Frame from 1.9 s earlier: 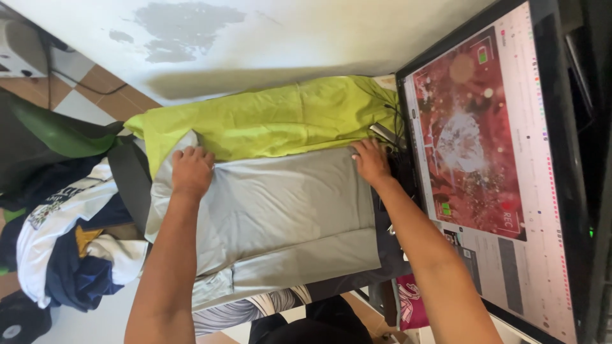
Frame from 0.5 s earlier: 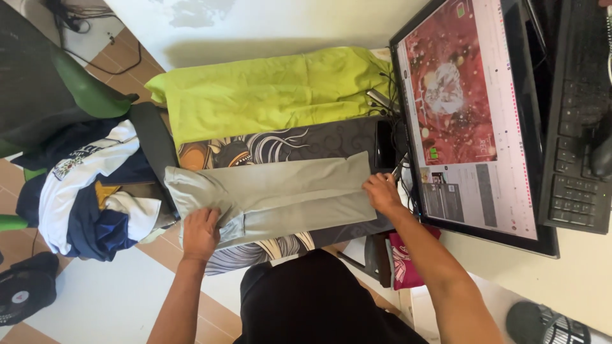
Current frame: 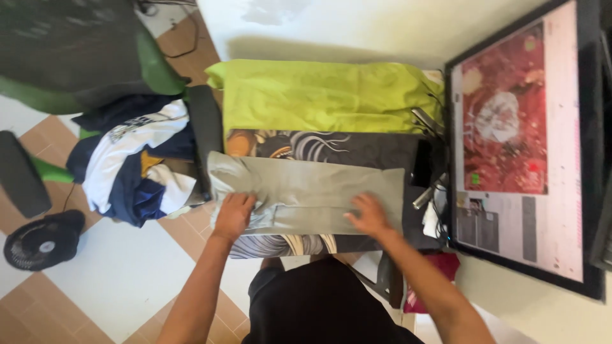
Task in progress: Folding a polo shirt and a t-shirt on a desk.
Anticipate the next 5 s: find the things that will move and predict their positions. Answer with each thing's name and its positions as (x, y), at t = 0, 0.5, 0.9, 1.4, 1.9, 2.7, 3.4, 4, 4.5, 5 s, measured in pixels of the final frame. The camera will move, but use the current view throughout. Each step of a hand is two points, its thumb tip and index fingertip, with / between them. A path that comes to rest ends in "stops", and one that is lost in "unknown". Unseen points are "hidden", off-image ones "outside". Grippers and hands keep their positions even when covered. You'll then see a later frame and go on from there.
gray polo shirt: (304, 197) (296, 192) (296, 189) (299, 192) (292, 197) (306, 199) (307, 203) (276, 202) (276, 202) (309, 209)
left hand: (248, 208)/(254, 198) (232, 214)/(225, 188) (224, 208)/(213, 191) (211, 159)/(210, 161) (258, 202)/(255, 185) (332, 213)/(336, 193) (357, 226)/(348, 208) (306, 205)/(302, 204) (302, 212)/(298, 210) (339, 218)/(335, 213)
right hand: (346, 216)/(352, 199) (259, 191)/(249, 183) (264, 179)/(261, 170) (252, 206)/(242, 193) (298, 203)/(292, 187) (393, 194)/(408, 178) (390, 209)/(401, 199) (322, 219)/(327, 204) (342, 207)/(346, 204) (384, 222)/(388, 215)

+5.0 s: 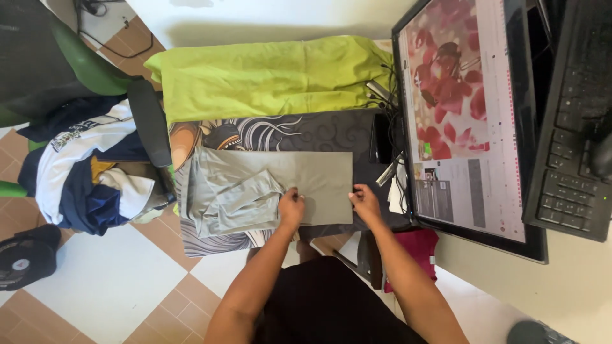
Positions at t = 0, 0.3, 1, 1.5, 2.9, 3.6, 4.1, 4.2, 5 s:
gray polo shirt: (271, 189) (270, 188) (262, 187) (222, 184) (233, 181) (268, 170) (263, 181) (262, 181) (255, 178)
left hand: (302, 195)/(298, 190) (297, 195)/(293, 193) (259, 195)/(257, 194) (206, 190)/(195, 181) (200, 169)/(189, 157) (224, 166)/(242, 170) (219, 195)/(212, 189) (222, 178)/(217, 176) (231, 180)/(226, 173)
right hand: (348, 193)/(354, 186) (343, 193)/(351, 187) (305, 189)/(306, 180) (223, 214)/(224, 198) (261, 184)/(264, 165) (264, 220)/(250, 207) (281, 214)/(278, 202) (272, 214)/(269, 203) (264, 218)/(257, 206)

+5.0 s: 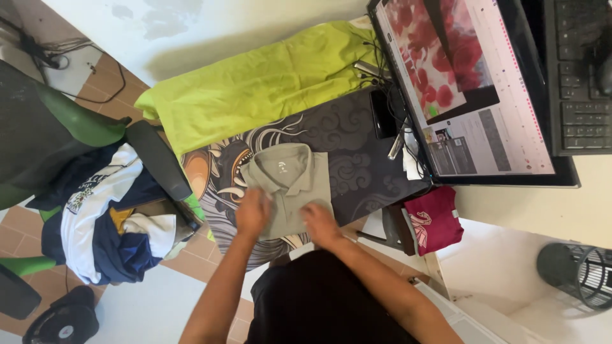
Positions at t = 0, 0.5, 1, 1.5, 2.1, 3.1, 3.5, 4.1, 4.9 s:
gray polo shirt: (289, 191) (290, 192) (288, 191) (293, 187) (291, 191) (297, 191) (317, 208) (400, 239) (462, 239)
left hand: (267, 198)/(261, 193) (269, 207)/(246, 204) (269, 208)/(253, 194) (290, 235)/(286, 211) (266, 196)/(257, 178) (278, 201)/(275, 193) (305, 213)/(309, 197) (416, 232)/(424, 217) (494, 230)/(496, 218)
right hand: (305, 226)/(297, 216) (318, 196)/(335, 183) (318, 201)/(323, 188) (314, 220)/(318, 210) (315, 191)/(324, 172) (328, 206)/(328, 190) (349, 230)/(356, 215) (442, 273)/(451, 254) (506, 272)/(511, 261)

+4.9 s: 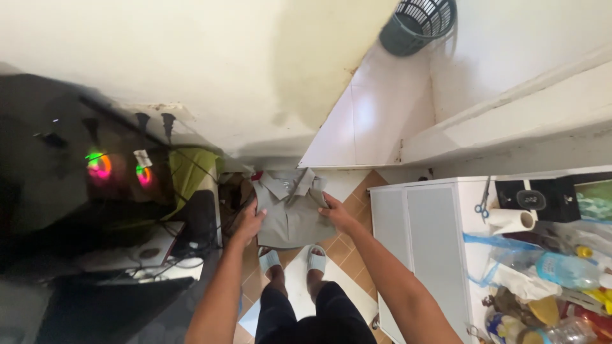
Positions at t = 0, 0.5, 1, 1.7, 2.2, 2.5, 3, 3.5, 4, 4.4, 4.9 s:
gray polo shirt: (291, 210) (296, 206) (281, 201) (261, 214) stops
left hand: (267, 210)/(262, 193) (270, 225)/(255, 210) (269, 245)/(262, 237) outside outside outside outside outside outside outside outside
right hand: (319, 211)/(317, 192) (319, 223)/(330, 201) (279, 246)/(278, 236) outside/(208, 341) outside outside outside outside outside outside outside

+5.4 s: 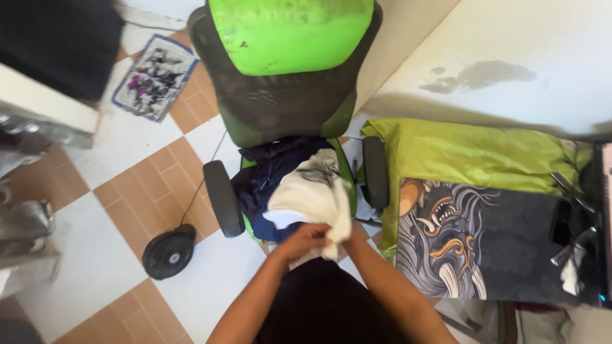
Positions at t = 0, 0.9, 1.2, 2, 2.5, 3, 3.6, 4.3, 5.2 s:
white printed t-shirt: (311, 196) (323, 262) (340, 304) (447, 315) (523, 311) (459, 231) (452, 218) (490, 242) (530, 177)
left hand: (330, 242)/(338, 234) (336, 277)/(339, 268) (369, 331)/(365, 325) outside/(436, 316) (559, 343)/(547, 314) (448, 280)/(432, 277) (448, 245)/(438, 242) (473, 253)/(476, 244) (547, 212)/(525, 187)
right hand: (313, 213)/(306, 212) (355, 299)/(344, 287) (374, 300)/(362, 298) outside/(537, 326) outside (529, 292)/(528, 284) (510, 265)/(507, 263) (596, 255)/(575, 249) outside

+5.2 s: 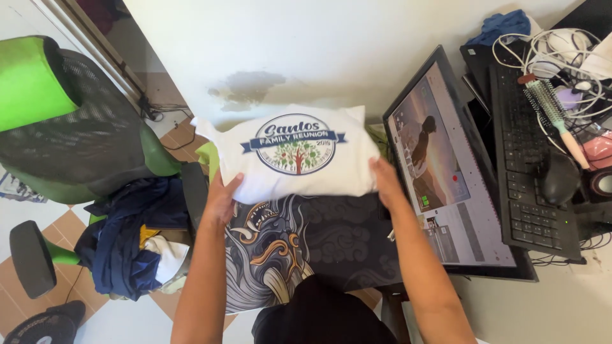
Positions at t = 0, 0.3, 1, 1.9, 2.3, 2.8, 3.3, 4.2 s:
white printed t-shirt: (295, 155) (295, 186) (296, 185) (299, 205) (299, 161) (296, 177) (293, 190) (294, 203)
left hand: (243, 176)/(235, 160) (255, 233)/(252, 237) (262, 224)/(258, 223) (241, 254)/(245, 253) (226, 164)/(228, 157) (235, 215)/(232, 211) (229, 237)/(230, 239) (232, 270)/(226, 272)
right hand: (369, 160)/(363, 155) (341, 240)/(342, 237) (339, 219)/(336, 213) (358, 252)/(354, 252) (369, 157)/(368, 149) (361, 210)/(362, 210) (367, 225)/(368, 226) (368, 254)/(372, 252)

